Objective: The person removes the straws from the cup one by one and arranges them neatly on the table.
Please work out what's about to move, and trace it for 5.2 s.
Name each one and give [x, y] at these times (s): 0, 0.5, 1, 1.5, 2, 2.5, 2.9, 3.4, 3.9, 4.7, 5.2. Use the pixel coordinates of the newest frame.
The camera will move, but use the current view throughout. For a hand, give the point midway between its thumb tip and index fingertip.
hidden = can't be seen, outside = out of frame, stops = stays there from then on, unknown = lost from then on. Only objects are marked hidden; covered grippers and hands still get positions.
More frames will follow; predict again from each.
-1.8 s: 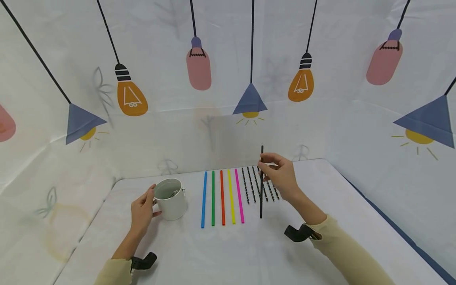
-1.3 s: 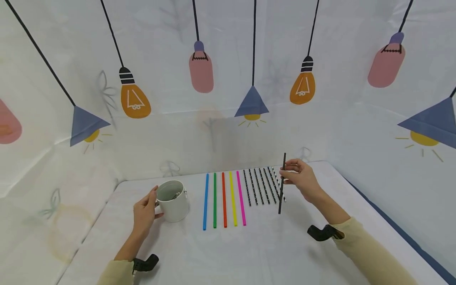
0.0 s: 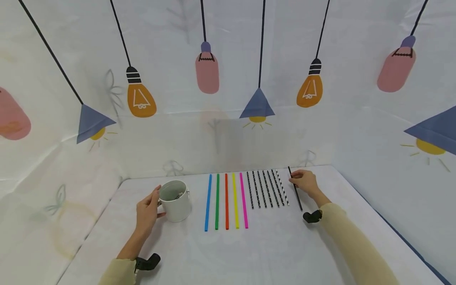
right hand: [293, 179] [288, 180] [286, 180] [286, 180] [286, 180] [286, 180] [285, 178] [243, 172] [194, 192] [171, 202] [182, 191]

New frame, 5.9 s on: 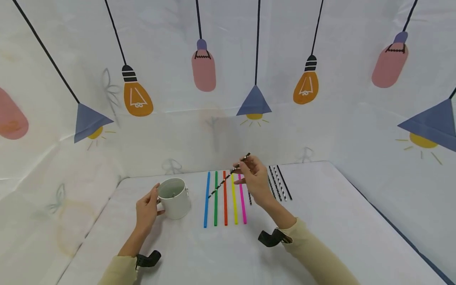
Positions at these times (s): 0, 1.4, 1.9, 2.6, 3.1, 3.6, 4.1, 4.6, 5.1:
black straw with white stripes: [229, 176] [297, 192] [298, 183] [294, 183] [293, 184] stops
right hand: [239, 164] [297, 180] [298, 172] [292, 174] [290, 174] [290, 175] [288, 175] [288, 175] [287, 169]

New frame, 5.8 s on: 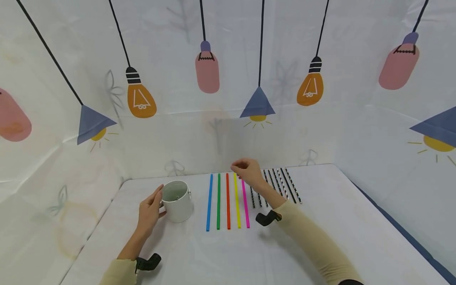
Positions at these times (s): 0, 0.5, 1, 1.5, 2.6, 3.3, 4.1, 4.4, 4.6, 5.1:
black straw with fine white pattern: hidden hidden hidden [178, 201] [248, 182] [290, 177] [299, 177] [300, 180] [300, 182] [300, 184]
right hand: [232, 168] [190, 190] [171, 203] [171, 203] [248, 166] [288, 163] [297, 165] [298, 170] [298, 171] [299, 175]

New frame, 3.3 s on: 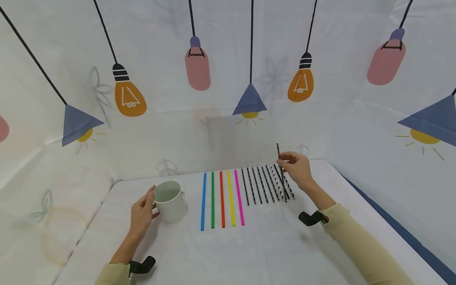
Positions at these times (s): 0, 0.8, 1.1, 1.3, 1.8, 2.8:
black straw with fine white pattern: [282, 173] [291, 173] [292, 176] [293, 177] [292, 180] [292, 182]
right hand: [280, 159] [289, 161] [290, 165] [290, 167] [291, 171] [289, 174]

